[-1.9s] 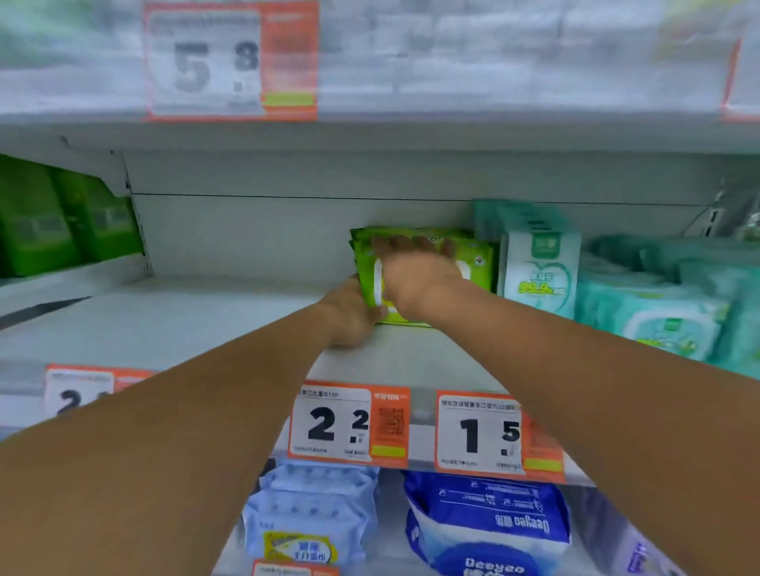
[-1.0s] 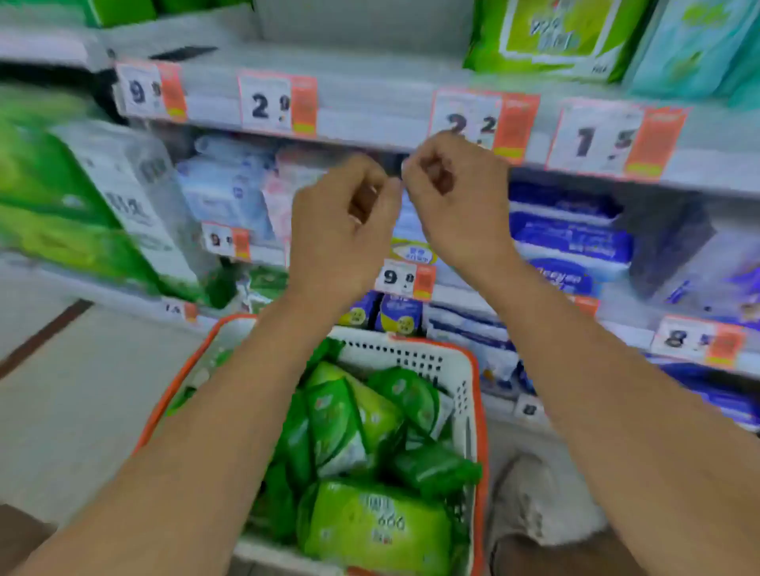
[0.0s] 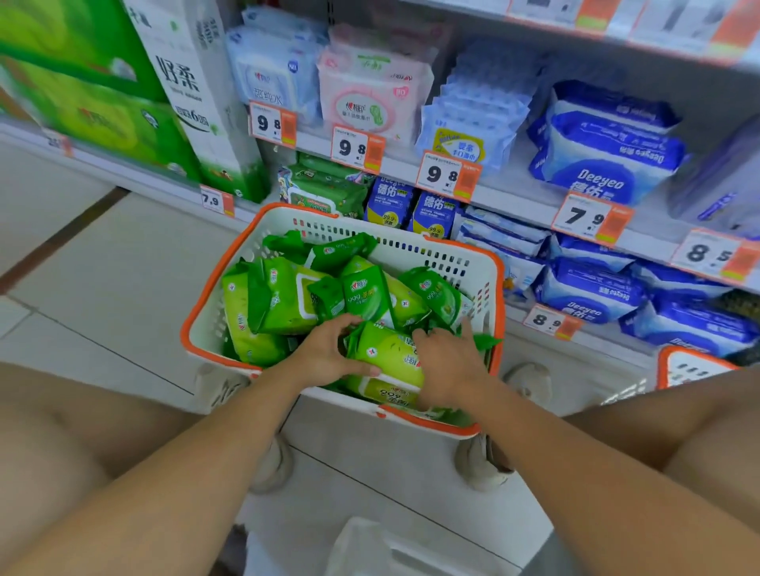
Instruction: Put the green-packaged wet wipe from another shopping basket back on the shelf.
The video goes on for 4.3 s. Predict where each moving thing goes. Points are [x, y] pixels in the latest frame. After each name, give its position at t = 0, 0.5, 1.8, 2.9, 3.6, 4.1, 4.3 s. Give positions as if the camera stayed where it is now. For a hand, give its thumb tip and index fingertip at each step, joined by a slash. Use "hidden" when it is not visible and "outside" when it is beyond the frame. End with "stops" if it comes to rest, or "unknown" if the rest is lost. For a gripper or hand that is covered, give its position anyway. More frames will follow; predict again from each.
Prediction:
large lime-green wet wipe pack: [387, 363] [398, 261] outside hidden hidden outside outside
large lime-green wet wipe pack: [291, 297] [291, 297] hidden [295, 294] [269, 270] [378, 68] outside
left hand: [382, 373]/[366, 326] [372, 270]/[367, 226] outside [320, 291]/[279, 239] [264, 251]/[219, 246] [358, 19]/[363, 46] outside
right hand: [417, 405]/[420, 354] [417, 285]/[411, 258] outside [413, 317]/[426, 317] [321, 252]/[325, 266] outside/[417, 45] outside

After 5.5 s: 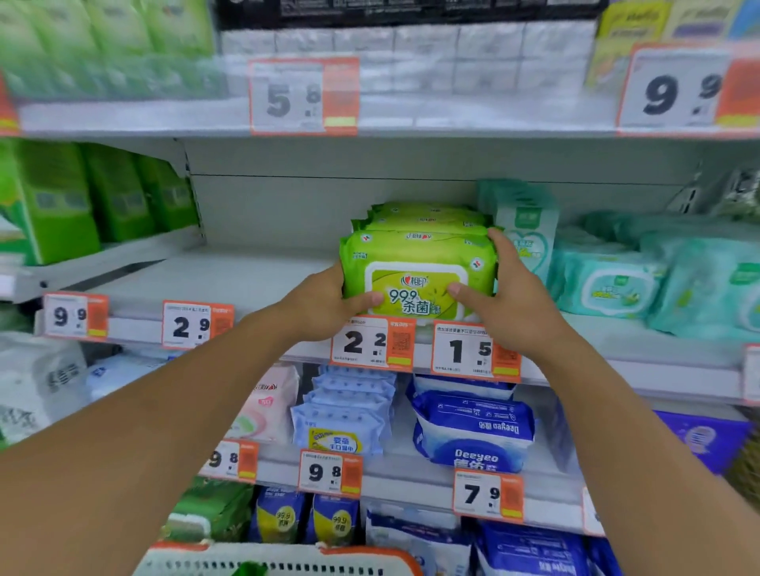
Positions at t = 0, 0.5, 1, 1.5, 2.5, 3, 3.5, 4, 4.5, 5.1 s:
large lime-green wet wipe pack: [418, 280] [437, 285] stops
large lime-green wet wipe pack: outside outside outside outside [239, 256] [290, 260] [319, 236] [309, 237] hidden hidden
left hand: [382, 291]/[375, 271] outside outside outside [236, 282]/[223, 221] [243, 286]/[229, 309] [253, 328]/[240, 310] [238, 331]/[239, 303] outside outside
right hand: [448, 283]/[490, 227] outside outside outside [261, 260]/[320, 201] [280, 275]/[262, 214] [296, 235]/[299, 199] [288, 233]/[300, 222] outside outside

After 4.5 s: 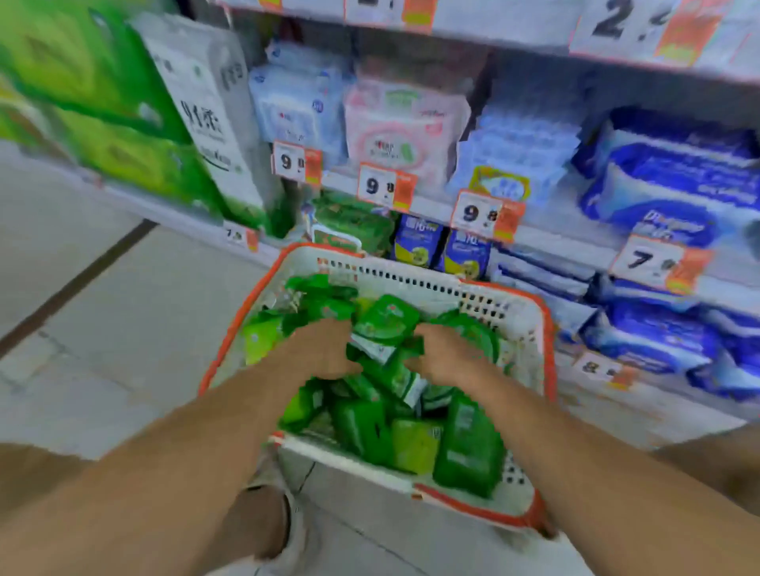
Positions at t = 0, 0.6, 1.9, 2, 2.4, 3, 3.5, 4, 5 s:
large lime-green wet wipe pack: [275, 350] [263, 385] [365, 61] [396, 81] outside outside outside outside outside
bunch of small dark-green wipe packets: hidden hidden hidden hidden hidden hidden hidden [344, 341] [371, 369]
left hand: [368, 368]/[350, 336] [329, 364]/[321, 316] [307, 82]/[336, 106] [355, 114]/[378, 126] outside outside outside [397, 86]/[395, 64] [377, 353]/[356, 356]
right hand: [400, 366]/[412, 352] [395, 391]/[393, 381] [511, 102]/[399, 131] [506, 80]/[426, 134] outside outside outside outside [387, 373]/[388, 366]

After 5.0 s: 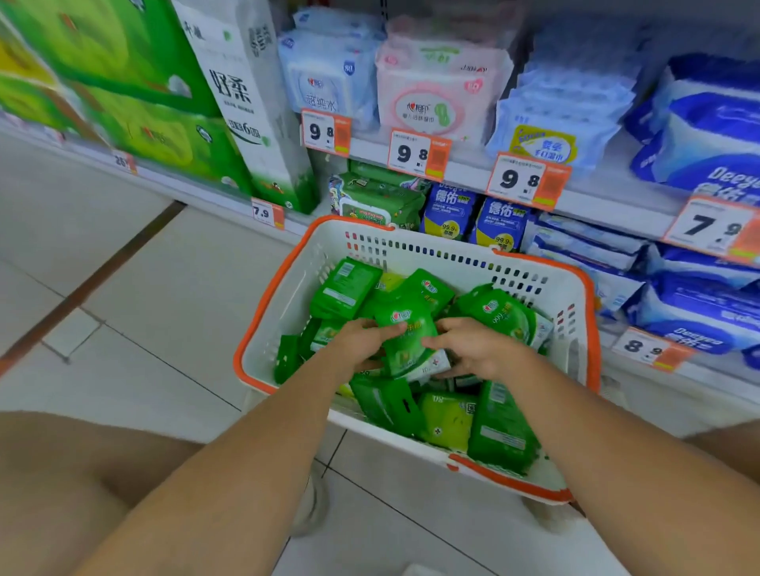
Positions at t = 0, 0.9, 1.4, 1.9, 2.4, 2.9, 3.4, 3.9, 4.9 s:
bunch of small dark-green wipe packets: [406, 337] [354, 273] [389, 280] [388, 143] outside outside outside outside hidden
bunch of small dark-green wipe packets: [505, 425] [505, 425] [505, 425] hidden hidden hidden hidden hidden [519, 439]
left hand: [409, 326]/[386, 330] [341, 269]/[356, 265] [401, 290]/[342, 234] [388, 170]/[357, 149] [389, 133]/outside outside outside outside [392, 425]/[381, 413]
right hand: [419, 346]/[419, 339] [376, 312]/[341, 271] [480, 346]/[511, 314] [406, 135]/[404, 142] outside outside outside outside [505, 431]/[508, 394]

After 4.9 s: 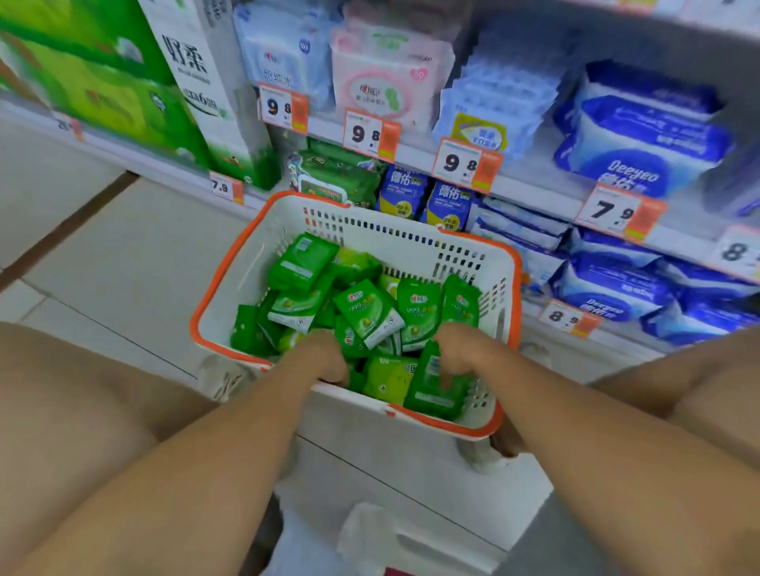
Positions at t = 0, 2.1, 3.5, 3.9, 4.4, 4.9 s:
bunch of small dark-green wipe packets: [439, 380] outside outside outside outside outside
left hand: [341, 382]/[332, 373] outside outside outside outside outside
right hand: [440, 385]/[446, 356] [331, 5]/[330, 10] outside outside outside outside

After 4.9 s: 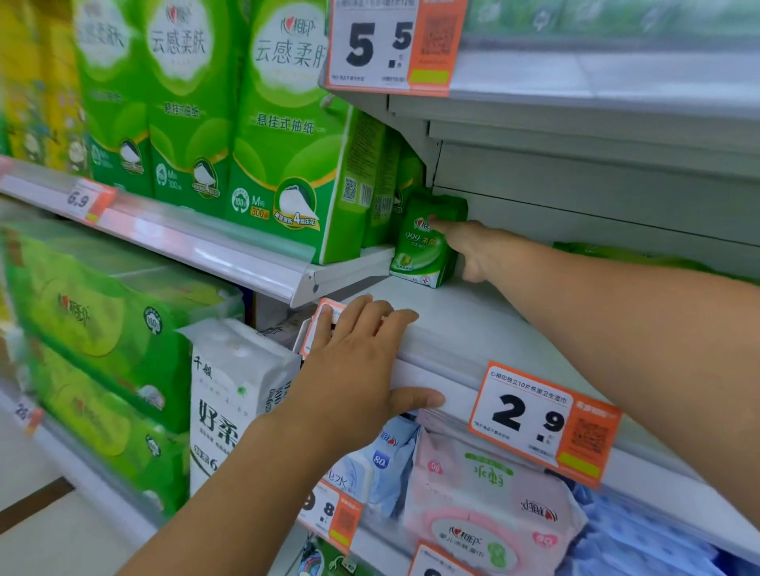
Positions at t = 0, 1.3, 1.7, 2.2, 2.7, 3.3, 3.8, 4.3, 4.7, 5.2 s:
bunch of small dark-green wipe packets: [427, 240] [427, 236] [426, 239] [425, 239] [429, 239] [427, 238] [425, 240] [427, 241] [472, 325] hidden
left hand: [445, 389]/[418, 306] [442, 385]/[416, 333] [444, 384]/[415, 331] [441, 383]/[414, 329] [442, 382]/[415, 329] [444, 383]/[415, 330] [444, 383]/[416, 329] [443, 388]/[419, 310] outside outside
right hand: [427, 218]/[441, 233] [429, 220]/[447, 242] [416, 235]/[435, 255] [419, 234]/[431, 252] [403, 256]/[447, 249] [419, 232]/[439, 250] [414, 237]/[432, 256] [430, 254]/[455, 254] outside outside

